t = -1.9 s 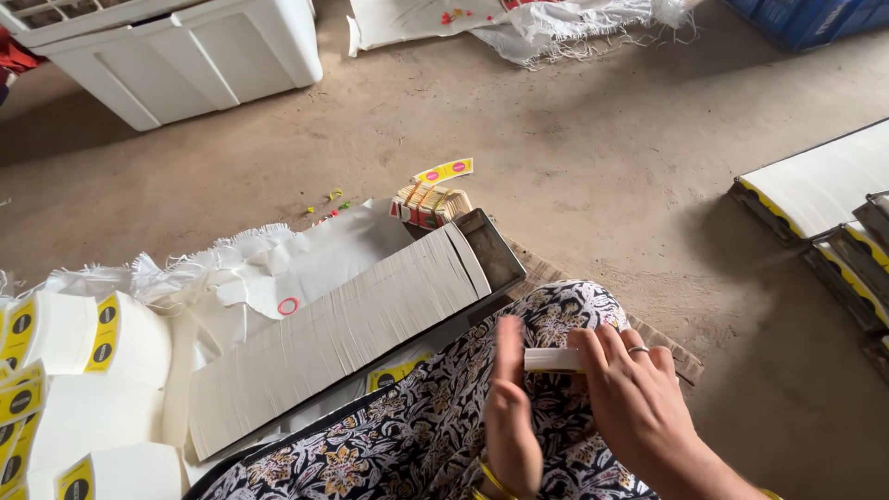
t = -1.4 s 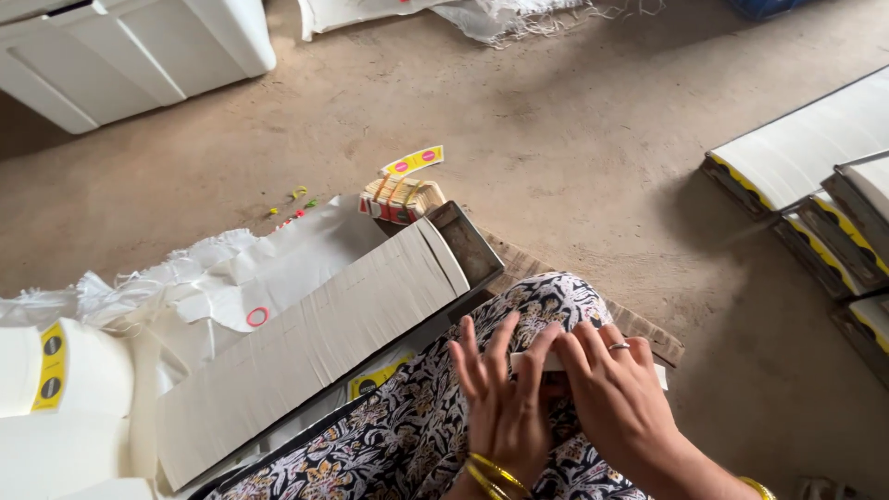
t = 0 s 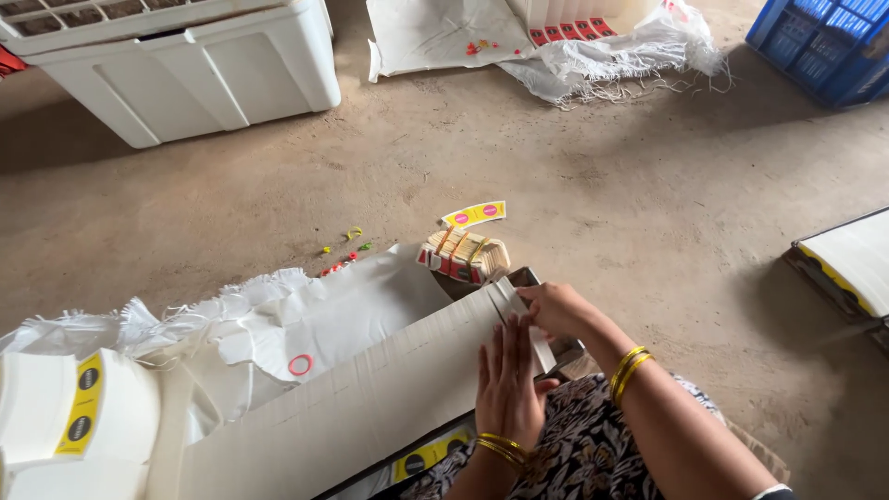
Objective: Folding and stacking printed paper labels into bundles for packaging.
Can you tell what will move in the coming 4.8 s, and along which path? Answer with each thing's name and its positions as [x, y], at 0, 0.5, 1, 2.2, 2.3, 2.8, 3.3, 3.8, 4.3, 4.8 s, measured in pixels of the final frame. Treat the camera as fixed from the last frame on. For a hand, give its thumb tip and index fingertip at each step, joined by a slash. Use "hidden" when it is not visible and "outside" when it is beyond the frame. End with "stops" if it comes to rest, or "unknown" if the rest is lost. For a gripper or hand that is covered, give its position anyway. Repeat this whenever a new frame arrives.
left hand: [550, 379]/[509, 321] [544, 375]/[504, 322] [569, 383]/[526, 325] [558, 377]/[532, 313] [551, 371]/[525, 310] [542, 377]/[520, 328] [540, 380]/[533, 344] [521, 316]/[502, 282] [519, 317]/[495, 279] [532, 381]/[526, 334]
right hand: [527, 313]/[517, 291] [536, 320]/[511, 285] [536, 318]/[517, 289] [539, 320]/[512, 286] [537, 320]/[511, 283] [538, 328]/[515, 287] [535, 333]/[517, 286] [528, 329]/[517, 286] [540, 326]/[514, 284] [538, 326]/[514, 287]

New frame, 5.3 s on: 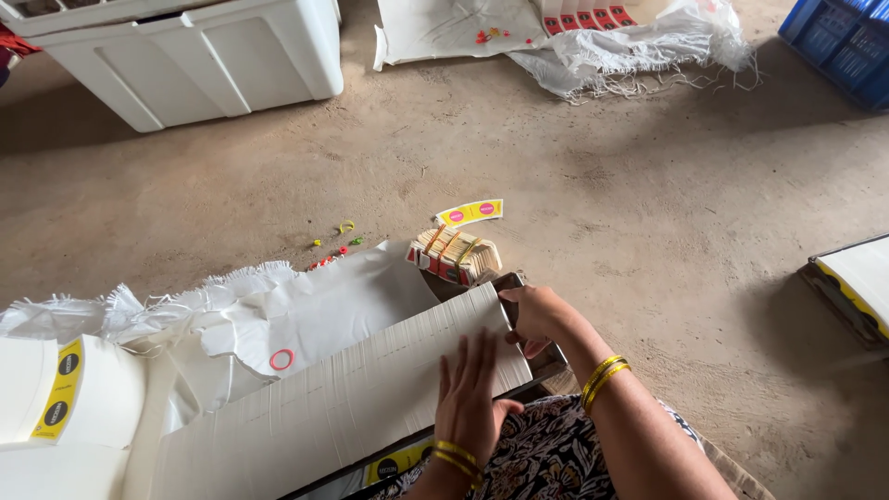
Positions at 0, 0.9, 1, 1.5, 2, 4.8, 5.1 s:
long dark metal tray filled with labels: [347, 397] [347, 397] [347, 397] [363, 375] [348, 371] [329, 296] [329, 296]
worn wooden plank: [567, 383] [567, 383] [567, 383] [586, 363] [583, 351] [480, 243] [480, 243]
left hand: [515, 400]/[497, 336] [529, 385]/[508, 337] [504, 364]/[484, 337] [553, 361]/[576, 345] [537, 334]/[549, 314] outside outside
right hand: [530, 335]/[500, 293] [511, 336]/[501, 308] [516, 337]/[502, 307] [659, 435]/[670, 388] [652, 408]/[653, 369] unknown

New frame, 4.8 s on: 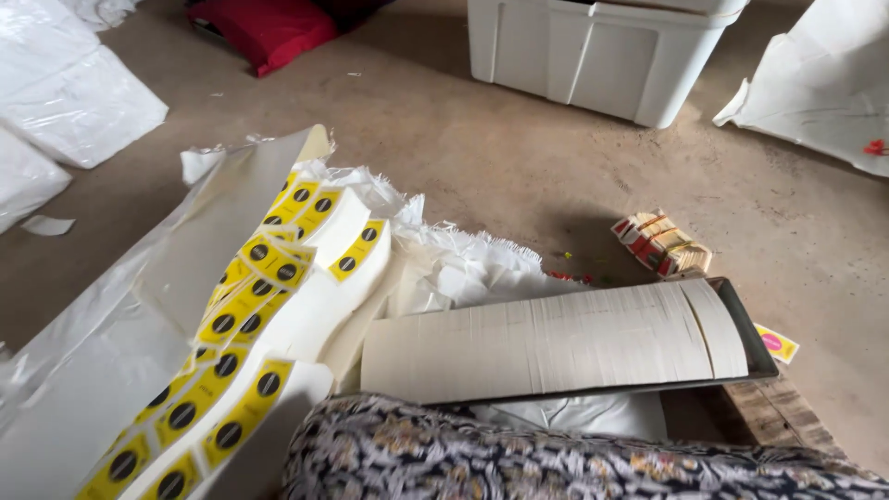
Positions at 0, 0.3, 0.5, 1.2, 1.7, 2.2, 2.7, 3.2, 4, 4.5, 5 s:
long dark metal tray filled with labels: [563, 344] [563, 344] [570, 345] [536, 334] [564, 329] [568, 322] [551, 328] [544, 314] [574, 324] stops
left hand: [366, 487]/[372, 457] [322, 389]/[326, 377] [382, 319]/[370, 312] [381, 319]/[356, 338] [395, 278]/[370, 300] [422, 282]/[403, 280] [560, 327]/[557, 291] [709, 389]/[728, 348] [723, 410]/[744, 360] [729, 406]/[723, 339] [708, 331]/[702, 290]

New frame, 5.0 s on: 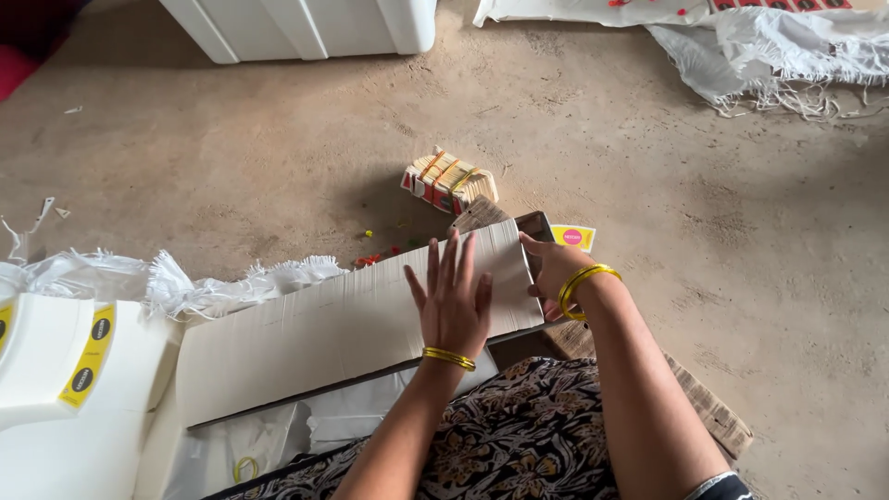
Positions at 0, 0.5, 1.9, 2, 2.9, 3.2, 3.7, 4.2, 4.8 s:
left hand: [494, 277]/[475, 238] [522, 336]/[536, 292] [527, 318]/[489, 258] [527, 320]/[494, 258] [526, 322]/[495, 256] [524, 311]/[489, 252] [523, 326]/[508, 269] [424, 380]/[414, 340] [154, 328]/[152, 321]
right hand: [539, 290]/[518, 235] [548, 289]/[525, 231] [553, 311]/[526, 242] [550, 301]/[526, 240] [541, 289]/[521, 235] [546, 283]/[523, 238] [543, 268]/[522, 234] [574, 237]/[565, 229] [504, 268]/[496, 258]

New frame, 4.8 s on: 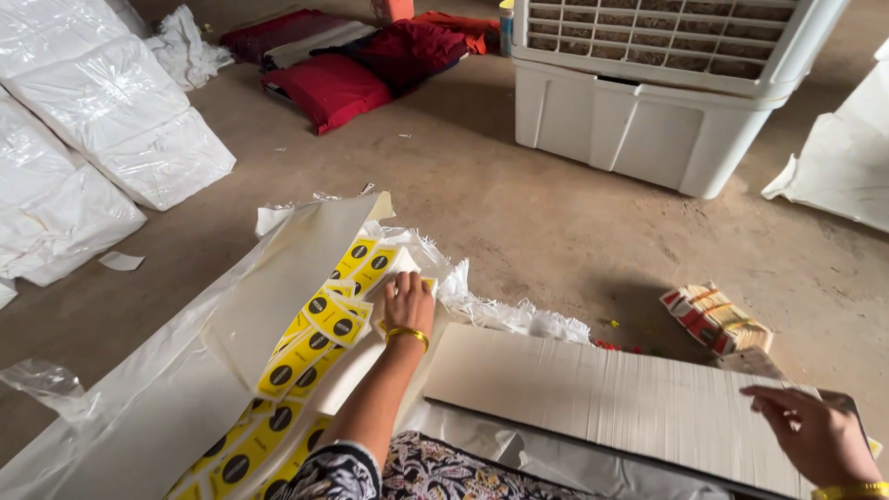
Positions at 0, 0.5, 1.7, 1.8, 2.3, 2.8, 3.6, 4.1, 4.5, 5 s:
small stack of yellow printed labels: [413, 299] [413, 299] [424, 292] [426, 288] [424, 278] [423, 293] [422, 292] [416, 287] stops
left hand: [422, 295]/[420, 289] [420, 280]/[418, 264] [417, 298]/[419, 285] [429, 307]/[426, 291] [424, 291]/[420, 288] [405, 262]/[396, 231] [404, 268]/[394, 233] [402, 267]/[392, 233] stops
right hand: [757, 403]/[749, 389] [794, 403]/[785, 396] [783, 409]/[774, 395] [770, 400]/[756, 383] [474, 286]/[468, 293] [427, 276]/[433, 279] [426, 273]/[436, 279] [422, 278]/[429, 272] [431, 274]/[436, 282] [427, 285]/[436, 283]

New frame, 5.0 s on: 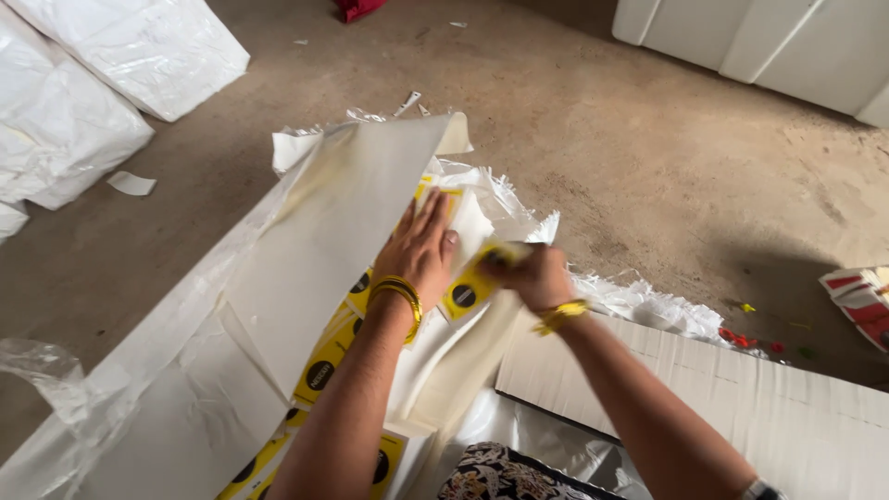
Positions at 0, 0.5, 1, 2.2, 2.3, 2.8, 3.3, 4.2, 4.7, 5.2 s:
small stack of yellow printed labels: [481, 278] [749, 418] outside outside outside outside outside outside outside outside
left hand: [448, 232]/[440, 191] [493, 255]/[493, 214] outside outside outside outside outside outside outside outside
right hand: [486, 265]/[496, 260] [746, 402]/[786, 350] outside outside outside outside outside outside outside outside

